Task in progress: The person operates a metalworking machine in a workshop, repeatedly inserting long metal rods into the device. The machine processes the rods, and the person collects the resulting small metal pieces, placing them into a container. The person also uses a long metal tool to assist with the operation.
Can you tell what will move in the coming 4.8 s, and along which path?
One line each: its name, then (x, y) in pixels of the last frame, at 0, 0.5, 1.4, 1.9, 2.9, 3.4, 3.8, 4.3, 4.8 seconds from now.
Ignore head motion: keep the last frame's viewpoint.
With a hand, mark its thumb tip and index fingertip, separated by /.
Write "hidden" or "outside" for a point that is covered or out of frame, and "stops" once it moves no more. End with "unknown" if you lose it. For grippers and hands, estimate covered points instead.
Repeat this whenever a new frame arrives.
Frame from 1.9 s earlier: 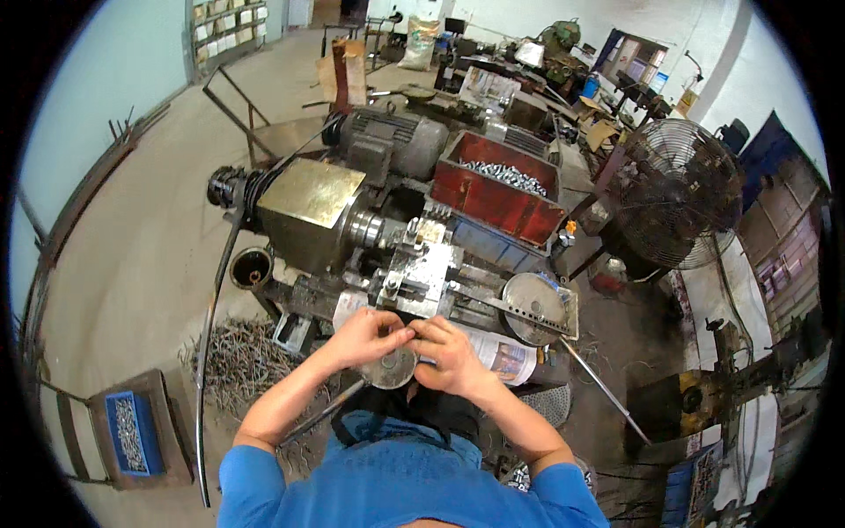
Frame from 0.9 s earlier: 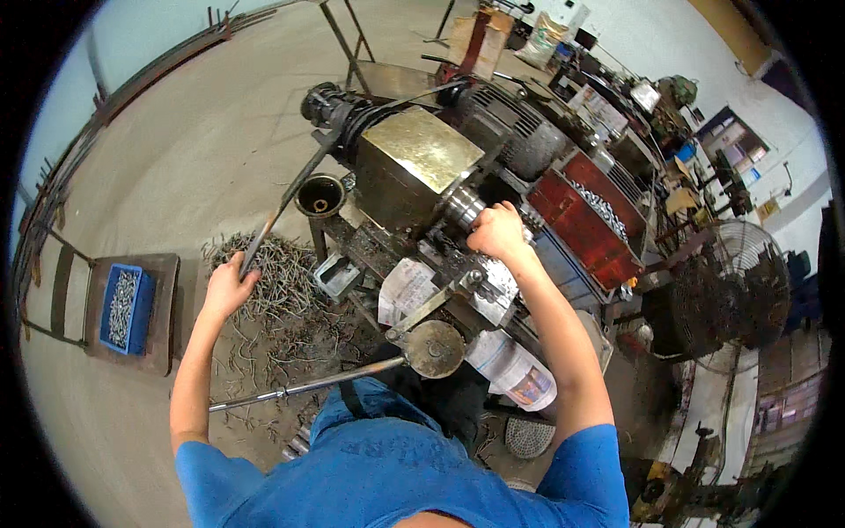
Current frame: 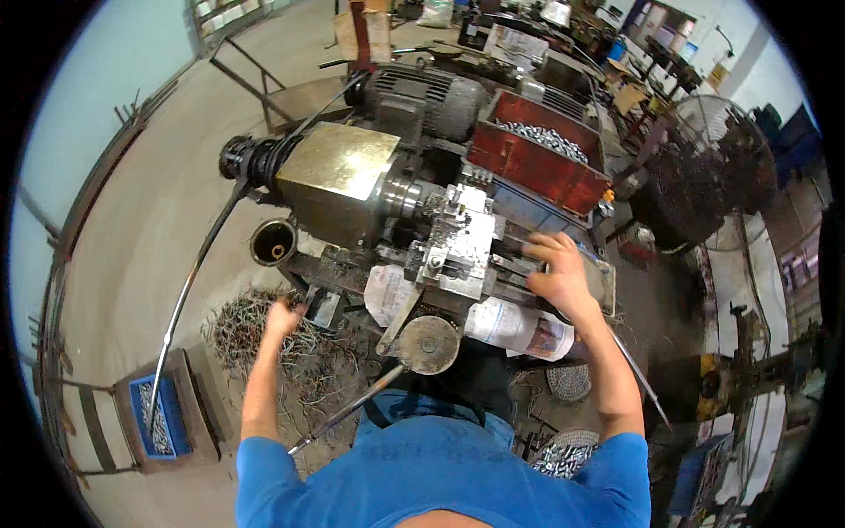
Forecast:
long bent metal clamping lever: (191, 275) (191, 275) (191, 275) (191, 275) (200, 291) (230, 300) (227, 276) (205, 271) hidden
straight steel feed lever: (636, 372) (635, 372) (565, 392) (639, 366) stops
small shiny metal workpiece: (433, 202) (433, 202) (433, 202) (433, 202) (445, 200) (452, 200) hidden hidden hidden
left hand: (295, 308)/(284, 300) (286, 314)/(280, 304) (277, 347)/(276, 346) (304, 305)/(292, 303) (198, 288)/(187, 290) (240, 325)/(234, 327) (236, 302)/(233, 308) (221, 295)/(224, 292) (233, 305)/(224, 288)
right hand: (534, 277)/(528, 252) (626, 382)/(635, 370) (554, 429)/(572, 417) (610, 367)/(633, 347) (428, 230)/(428, 220) (459, 206)/(460, 191) (551, 275)/(551, 242) (562, 459)/(565, 455) (551, 449)/(559, 448)

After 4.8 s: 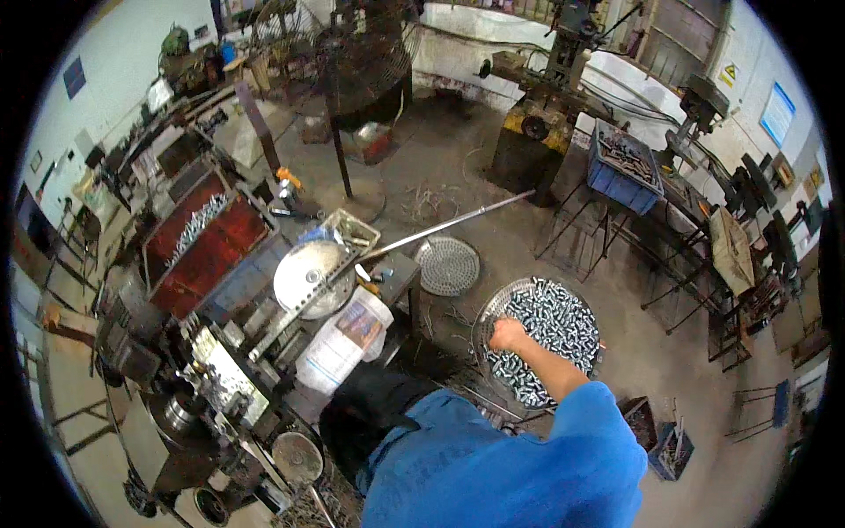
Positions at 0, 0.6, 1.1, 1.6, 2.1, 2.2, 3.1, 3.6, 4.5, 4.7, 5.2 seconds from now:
straight steel feed lever: (456, 220) (456, 220) (456, 220) (456, 220) hidden hidden hidden (446, 226) (418, 330) (428, 317) (436, 236)
small shiny metal workpiece: hidden (300, 408) (280, 449) hidden hidden hidden (191, 398) stops
left hand: outside (267, 438)/(265, 435) (279, 454)/(282, 457) (241, 487)/(233, 477) outside outside outside (275, 510)/(267, 509) (313, 527)/(312, 527) outside (272, 498)/(270, 507)
right hand: (495, 342)/(501, 332) (343, 434)/(324, 421) (321, 458)/(302, 452) (265, 435)/(246, 433) (210, 395)/(204, 394) (208, 395)/(202, 394) (222, 384)/(201, 383) (427, 242)/(414, 226) (446, 356)/(448, 340) (456, 335)/(457, 317) (427, 283)/(415, 257)

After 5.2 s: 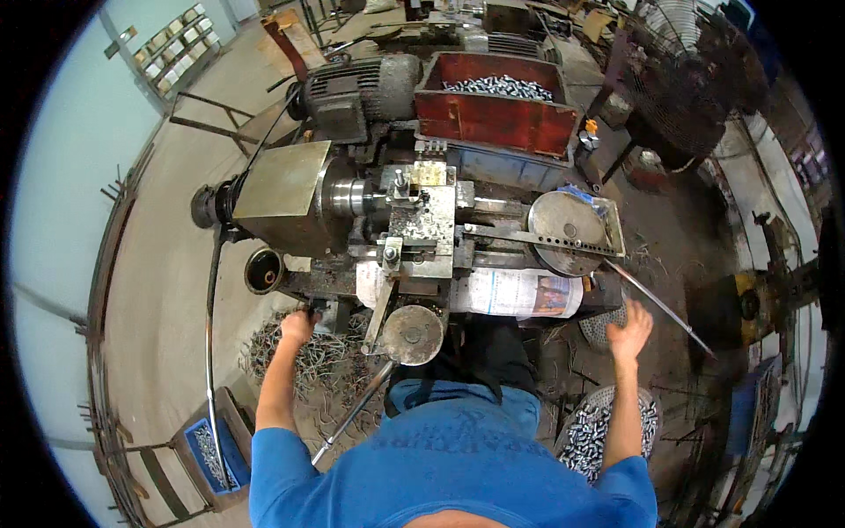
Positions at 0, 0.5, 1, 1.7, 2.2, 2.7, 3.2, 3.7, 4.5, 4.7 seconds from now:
long bent metal clamping lever: (210, 314) (210, 314) (210, 320) (235, 328) (213, 329) (217, 318) (221, 315) (229, 350) stops
small shiny metal workpiece: hidden hidden hidden hidden hidden hidden hidden (447, 318) (374, 215) hidden
left hand: (317, 314)/(305, 316) (323, 325)/(309, 322) (209, 326)/(200, 328) (248, 335)/(245, 339) (224, 339)/(227, 337) (230, 326)/(234, 326) (233, 331)/(231, 328) (429, 314)/(417, 305) (292, 293)/(294, 283) (219, 338)/(215, 329)
right hand: (618, 326)/(632, 301) (582, 293)/(584, 270) (385, 220)/(383, 211) (447, 134)/(433, 96) (635, 319)/(640, 299) (597, 411)/(604, 409) (601, 405)/(609, 397) (472, 360)/(454, 325) (406, 244)/(394, 225) (393, 213)/(393, 206)

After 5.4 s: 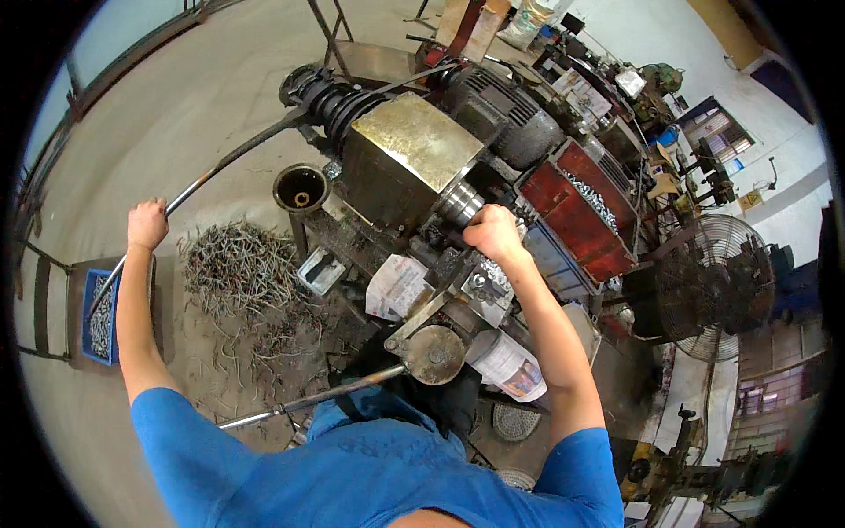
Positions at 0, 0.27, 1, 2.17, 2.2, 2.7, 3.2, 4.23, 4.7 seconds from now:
long bent metal clamping lever: (191, 189) (195, 189) (235, 195) (235, 195) (235, 195) (235, 195) (235, 195) (254, 223) (250, 221)
straight steel feed lever: (597, 437) (597, 437) (588, 434) (551, 443) (558, 444) (596, 437) stops
steel lathe tool carriage: (491, 280) (491, 280) (491, 280) (501, 265) (501, 265) (501, 273) stops
left hand: (160, 219)/(160, 216) (191, 201)/(189, 184) (282, 265)/(276, 253) (263, 289)/(261, 290) (267, 283)/(265, 281) (317, 267)/(301, 266) (298, 250)/(290, 237) (243, 253)/(235, 254) (242, 252)/(234, 253)
right hand: (471, 234)/(475, 228) (479, 249)/(479, 232) (578, 444)/(588, 437) (537, 463)/(546, 463) (548, 459)/(557, 458) (534, 437)/(553, 428) (532, 304)/(540, 282) (492, 237)/(496, 226) (461, 237)/(463, 226)

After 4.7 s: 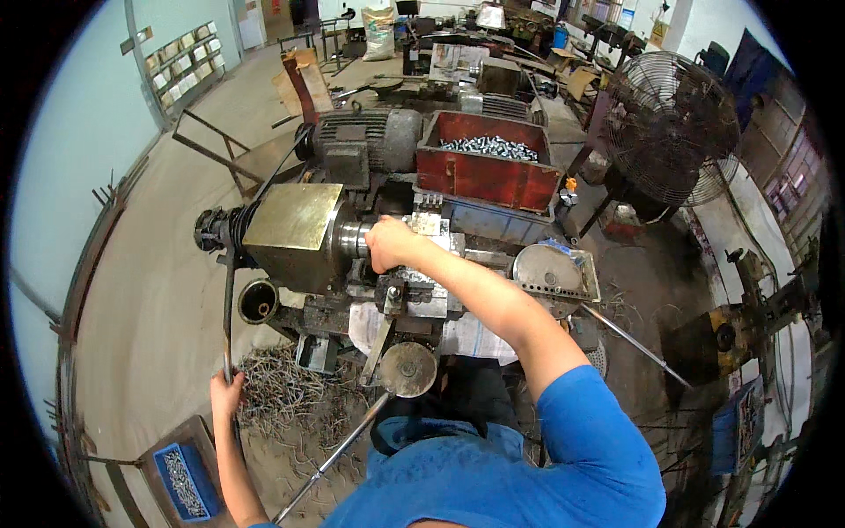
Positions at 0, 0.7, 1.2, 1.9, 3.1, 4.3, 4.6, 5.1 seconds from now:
long bent metal clamping lever: (227, 350) (223, 351) (202, 341) (212, 317) (196, 343) stops
straight steel feed lever: (639, 345) (639, 345) (639, 345) (639, 345) (639, 345) (639, 345) (639, 347) (616, 378)
left hand: (240, 375)/(236, 378) (237, 371)/(235, 375) (223, 355)/(227, 354) (247, 331)/(241, 317) (243, 331)/(241, 335) (242, 353)/(233, 351) (294, 357)/(294, 352) (279, 398)/(272, 395)
right hand: (382, 263)/(381, 253) (473, 237)/(467, 206) (606, 429)/(608, 426) (563, 406)/(560, 396) (401, 265)/(393, 255) (446, 271)/(429, 251) (602, 334)/(600, 314) (617, 394)/(624, 388)

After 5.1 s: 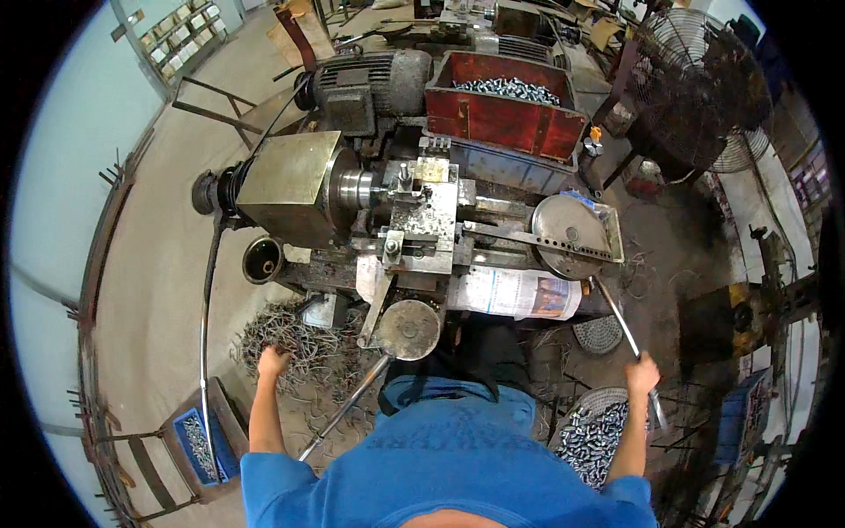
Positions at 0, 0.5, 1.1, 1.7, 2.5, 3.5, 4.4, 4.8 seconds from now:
long bent metal clamping lever: (206, 306) (206, 306) (206, 306) (206, 306) (231, 321) (207, 301) (224, 333) (224, 333)
straight steel feed lever: (634, 347) (587, 354) (660, 313) stops
left hand: (289, 355)/(282, 352) (294, 357)/(291, 355) (303, 308)/(291, 303) (316, 317)/(305, 313) (247, 338)/(232, 346) (221, 316)/(225, 313) (359, 307)/(368, 298) (421, 309)/(423, 330)
right hand: (633, 364)/(640, 359) (576, 397)/(587, 395) (642, 317)/(658, 296) (570, 275)/(572, 252) (387, 210)/(390, 202) (613, 404)/(617, 397) (559, 354)/(545, 331) (447, 350)/(424, 326)

